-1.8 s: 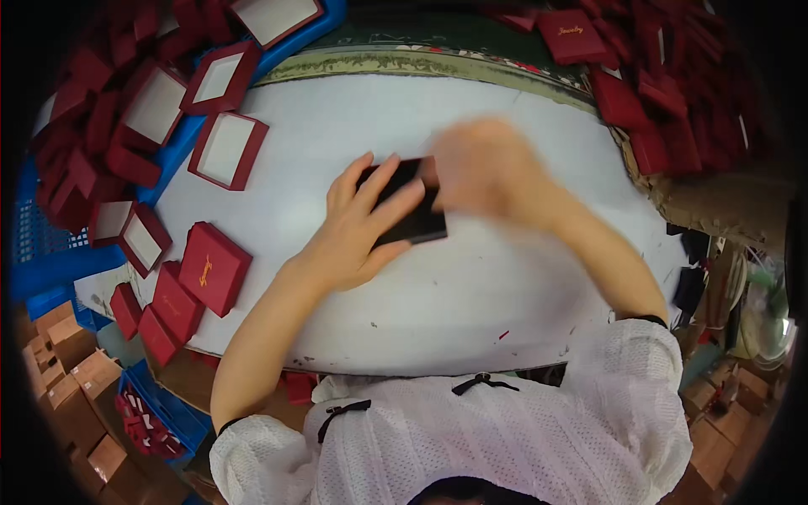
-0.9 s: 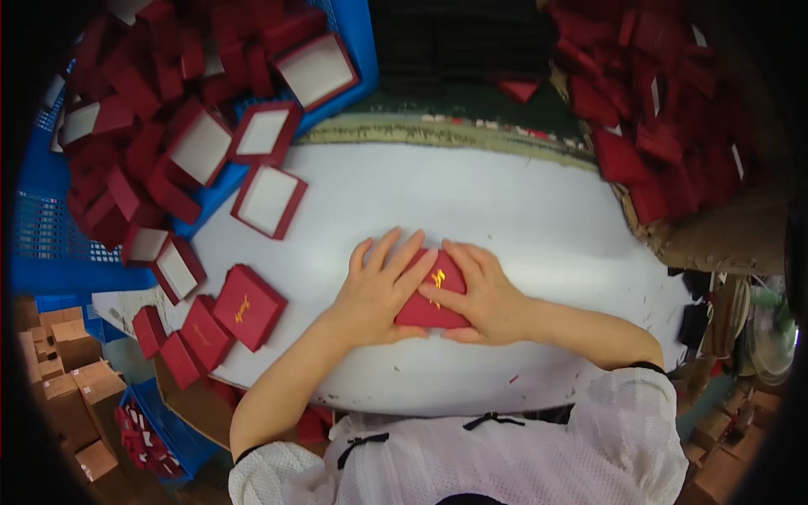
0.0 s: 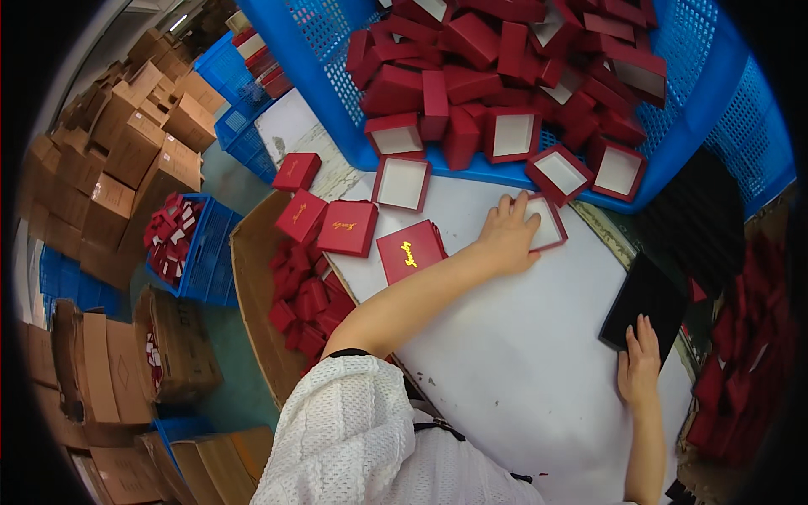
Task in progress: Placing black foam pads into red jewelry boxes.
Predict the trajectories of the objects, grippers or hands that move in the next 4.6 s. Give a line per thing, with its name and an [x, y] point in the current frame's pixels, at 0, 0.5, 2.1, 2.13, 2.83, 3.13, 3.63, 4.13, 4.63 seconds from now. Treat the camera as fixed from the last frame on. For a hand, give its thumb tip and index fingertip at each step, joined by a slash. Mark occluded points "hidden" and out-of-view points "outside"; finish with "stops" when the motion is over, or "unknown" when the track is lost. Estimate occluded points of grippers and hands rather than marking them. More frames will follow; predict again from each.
red box base: [539, 223] [523, 335] [539, 367] [538, 366] [526, 358] [533, 358] hidden hidden hidden
black foam pad: [641, 307] [621, 308] [544, 360] [544, 359] hidden hidden hidden hidden hidden
red lid with gold lettering: hidden hidden hidden hidden [543, 355] [549, 356] [490, 282] stops
red box base: [559, 173] [559, 173] [559, 173] [559, 173] [559, 173] [559, 173] [557, 167] [525, 330] [525, 357]
black foam pad: hidden hidden hidden hidden [645, 353] [645, 353] [636, 345] [613, 365] [576, 408]
red lid with gold lettering: hidden hidden [689, 313] [679, 314] [657, 309] [657, 309] [657, 309] [657, 309] [634, 308]
left hand: [531, 257]/[536, 217] [505, 367]/[534, 315] [520, 397]/[543, 391] [520, 394]/[544, 385] [501, 379]/[534, 325] [489, 362]/[537, 316] [556, 226]/[558, 166] [499, 355]/[529, 320] [590, 332]/[625, 326]
right hand: [631, 354]/[632, 328] [619, 370]/[614, 345] [717, 326]/[728, 319] [701, 335]/[716, 323] [508, 385]/[541, 328] [521, 373]/[552, 334] [630, 369]/[641, 342] [611, 395]/[604, 381] [570, 435]/[571, 414]

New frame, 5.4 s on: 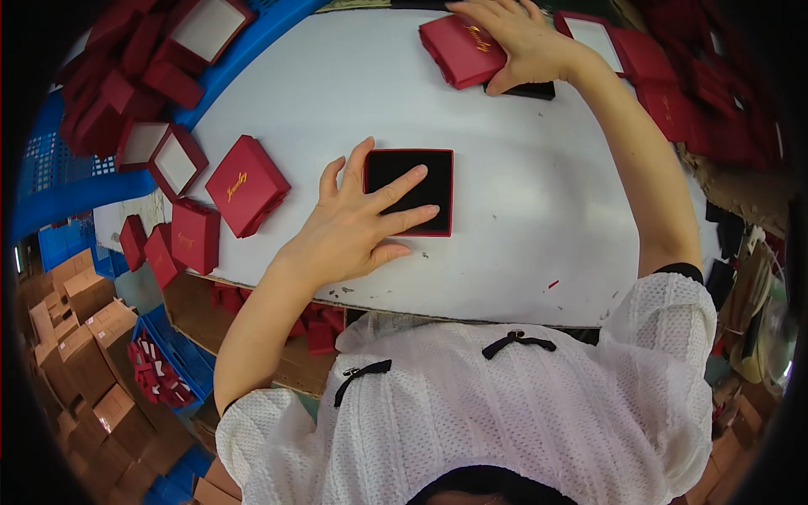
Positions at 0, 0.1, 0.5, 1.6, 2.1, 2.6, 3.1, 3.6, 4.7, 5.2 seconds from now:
red lid with gold lettering: [463, 49] [456, 53] [420, 184] [223, 241] [223, 241] [223, 241] [223, 241] [223, 241] [223, 241] hidden
red box base: [178, 162] [178, 162] [178, 162] [409, 181] [396, 177] [401, 190] hidden hidden hidden hidden
black foam pad: [530, 86] [530, 86] [530, 86] [420, 162] [394, 171] hidden hidden hidden hidden hidden
red lid with gold lettering: [591, 44] [591, 44] [591, 44] [591, 44] [463, 80] [402, 181] [259, 200] [259, 200] [259, 200] hidden
red box base: [207, 28] [207, 28] [207, 28] [207, 28] [207, 28] [207, 28] [204, 31] [437, 148] [437, 165] hidden
black foam pad: outside outside outside outside outside outside [425, 7] [451, 134] hidden hidden
red lid with gold lettering: [643, 57] [643, 57] [643, 57] [643, 57] [643, 57] [643, 57] [643, 57] [643, 57] [434, 162] [181, 235]
left hand: [395, 241]/[424, 209] [393, 241]/[416, 190] [411, 226]/[420, 144] [420, 225]/[400, 126] [396, 227]/[404, 164] [382, 233]/[370, 143] [219, 62]/[185, 34] [456, 186]/[425, 97] [408, 202]/[416, 115] [292, 151]/[253, 75]
right hand: [487, 86]/[451, 7] [486, 106]/[454, 34] [427, 231]/[413, 160] [441, 205]/[419, 188] [506, 50]/[503, 45] [406, 142]/[396, 108] [452, 20]/[446, 10] [474, 186]/[454, 174] [458, 173]/[437, 114] outside

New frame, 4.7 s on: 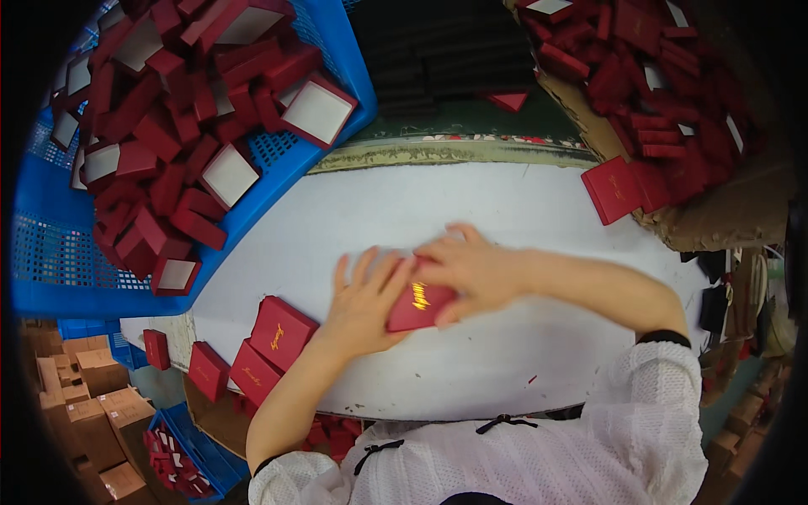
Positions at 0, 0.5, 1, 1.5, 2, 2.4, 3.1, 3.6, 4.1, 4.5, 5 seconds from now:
red lid with gold lettering: [420, 295] [217, 353] [217, 353] [217, 353] [217, 353] [217, 353] [217, 353] [217, 353] hidden hidden hidden
red box base: [318, 111] [318, 111] [318, 111] [305, 124] [428, 280] [425, 302] [457, 332] hidden hidden hidden hidden
black foam pad: hidden hidden [424, 55] [474, 169] [431, 275] [425, 302] hidden hidden hidden hidden hidden
red lid with gold lettering: hidden hidden hidden hidden hidden hidden [458, 323] [303, 351] [253, 382] stops
red box base: hidden hidden hidden hidden hidden hidden hidden hidden hidden [319, 232] [433, 348]
black foam pad: hidden hidden [423, 72] [462, 189] [464, 195] [464, 195] [464, 195] [457, 197] [458, 204] [449, 208] [443, 345]
red box base: hidden hidden hidden hidden hidden hidden hidden hidden hidden [270, 221] [293, 319]
black foam pad: hidden hidden [418, 85] [452, 200] [462, 208] stops
left hand: [403, 331]/[399, 263] [306, 296]/[269, 236] [396, 86]/[406, 30] [329, 148]/[300, 122] [441, 314]/[402, 246] [416, 346]/[444, 321] [446, 354]/[462, 296] [322, 389]/[284, 316] [189, 217]/[161, 229] [329, 275]/[323, 251] [445, 366]/[426, 319]
right hand: [438, 305]/[416, 259] [407, 59]/[387, 15] [449, 75]/[434, 59] [499, 203]/[480, 170] [451, 315]/[443, 304] [525, 111]/[573, 79] [467, 365]/[460, 290] [470, 261]/[465, 208] [480, 241]/[463, 210] [481, 219]/[473, 202] [471, 373]/[453, 360]

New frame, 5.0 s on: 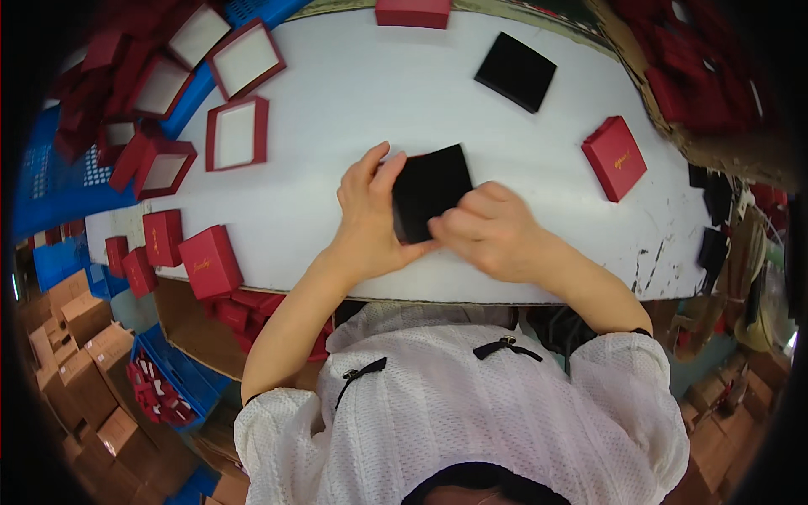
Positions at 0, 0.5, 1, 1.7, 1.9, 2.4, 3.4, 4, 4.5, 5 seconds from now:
red box base: [417, 205] [427, 206] [408, 226] hidden hidden hidden hidden hidden hidden hidden
red lid with gold lettering: [614, 158] [538, 154] [410, 217] [255, 255] [255, 255] [255, 255] [255, 255] hidden hidden hidden
red box base: [236, 134] [236, 134] [236, 134] [422, 144] [434, 158] [407, 157] [404, 176] hidden hidden hidden
black foam pad: [515, 72] [515, 72] [515, 72] [426, 157] [434, 176] [404, 170] hidden hidden hidden hidden
red lid with gold lettering: hidden hidden hidden hidden hidden [574, 73] [403, 185] [218, 230] [182, 230] [182, 230]
red box base: [413, 11] [413, 11] [413, 11] [413, 11] [413, 11] [413, 11] [413, 11] [413, 11] [404, 10] [386, 78]
black foam pad: hidden hidden hidden hidden hidden hidden hidden hidden outside [514, 53]
left hand: [430, 233]/[410, 164] [403, 251]/[440, 210] [384, 260]/[381, 183] [410, 211]/[381, 124] [404, 234]/[413, 171] [404, 236]/[414, 148] [396, 228]/[362, 138] [266, 259]/[206, 197] [434, 49]/outside [388, 152]/[331, 82]
right hand: [462, 241]/[440, 220] [522, 200]/[555, 124] [437, 231]/[426, 164] [426, 218]/[407, 207] [484, 185]/[473, 163] [565, 102]/[593, 53] [430, 241]/[393, 158] outside outside [540, 71]/[536, 64]

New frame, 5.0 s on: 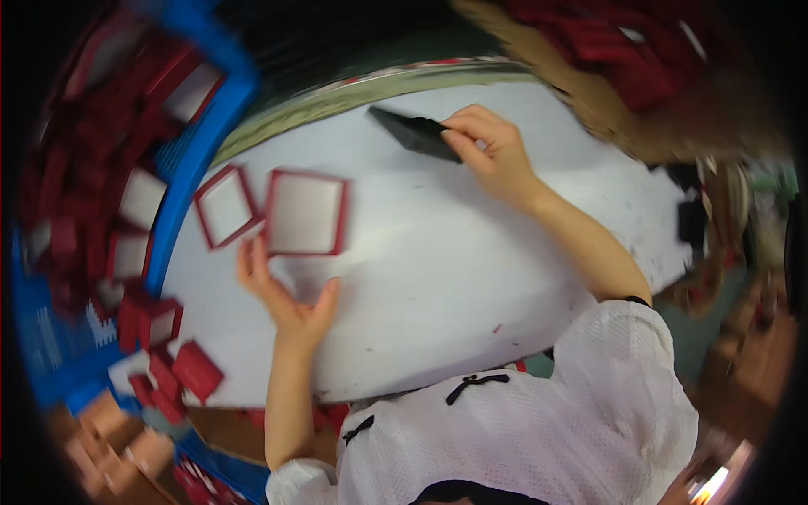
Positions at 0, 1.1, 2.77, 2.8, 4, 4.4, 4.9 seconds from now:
red box base: [306, 212] [348, 238] [351, 237] [351, 237] [368, 262] hidden hidden
red lid with gold lettering: hidden hidden [399, 109] [399, 109] [369, 252] [212, 353] [212, 353]
red box base: [227, 207] [227, 207] [227, 207] [227, 207] [227, 207] [227, 207] [286, 249]
left hand: [333, 278]/[260, 238] [362, 278]/[333, 252] [299, 123]/[291, 62] [316, 160]/[293, 90] [370, 295]/[348, 222] [274, 336]/[221, 268] [301, 287]/[245, 231]
right hand: [447, 141]/[441, 134] [519, 36]/outside [424, 119]/[402, 97] [429, 136]/[407, 116] [357, 217]/[345, 198] [296, 41]/outside [393, 174]/[350, 161]

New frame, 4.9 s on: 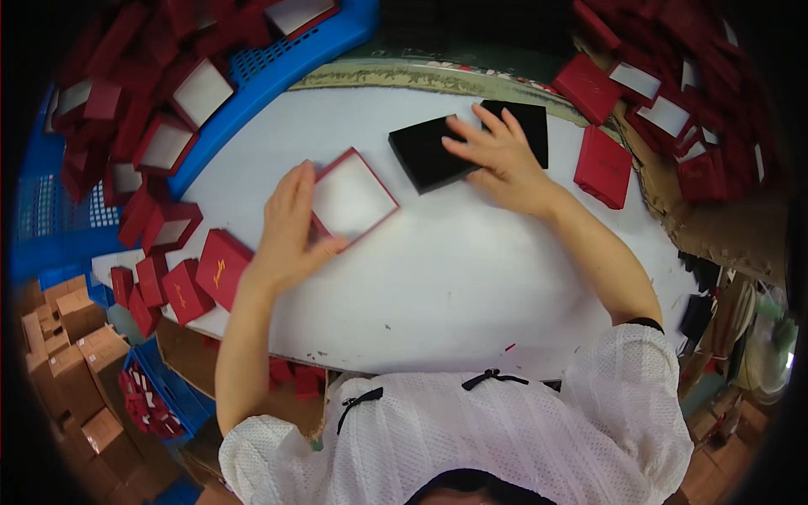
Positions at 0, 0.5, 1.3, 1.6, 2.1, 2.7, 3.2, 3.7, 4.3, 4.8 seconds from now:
red lid with gold lettering: [226, 268] [226, 268] [226, 268] [189, 303] hidden hidden hidden hidden hidden hidden
red box base: [350, 199] [395, 213] [401, 223] hidden hidden hidden hidden hidden hidden hidden
black foam pad: [433, 153] [394, 214] hidden hidden hidden hidden hidden hidden hidden hidden
red lid with gold lettering: [586, 87] [586, 87] [391, 217] [241, 286] [207, 310] [207, 310] [207, 310] hidden hidden hidden
red box base: [201, 91] [201, 91] [201, 91] [201, 91] [342, 226] [389, 244] [409, 259] hidden hidden hidden
black foam pad: [518, 131] [491, 141] [491, 141] [498, 139] [391, 213] [385, 245] hidden hidden hidden hidden
red lid with gold lettering: [603, 167] [603, 167] [603, 167] [603, 167] [603, 167] [575, 164] [411, 249] [190, 322] hidden hidden
red box base: hidden hidden hidden hidden hidden hidden hidden [167, 147] [176, 147] [333, 245]
stack of black foam pads: hidden hidden hidden hidden hidden hidden hidden hidden outside [437, 110]
left hand: [345, 241]/[312, 165] [398, 266]/[411, 210] [393, 258]/[391, 180] [273, 315]/[227, 267] [344, 267]/[307, 201] [381, 297]/[408, 252] [400, 284]/[403, 212] [223, 329]/[161, 292] [174, 132]/[163, 137] [314, 216]/[307, 189]
right hand: [477, 172]/[445, 143] [493, 182]/[483, 132] [419, 256]/[401, 191] [498, 178]/[500, 123] [457, 227]/[441, 209] [563, 207]/[579, 129] [413, 292]/[402, 217] outside outside [463, 129]/[459, 116]

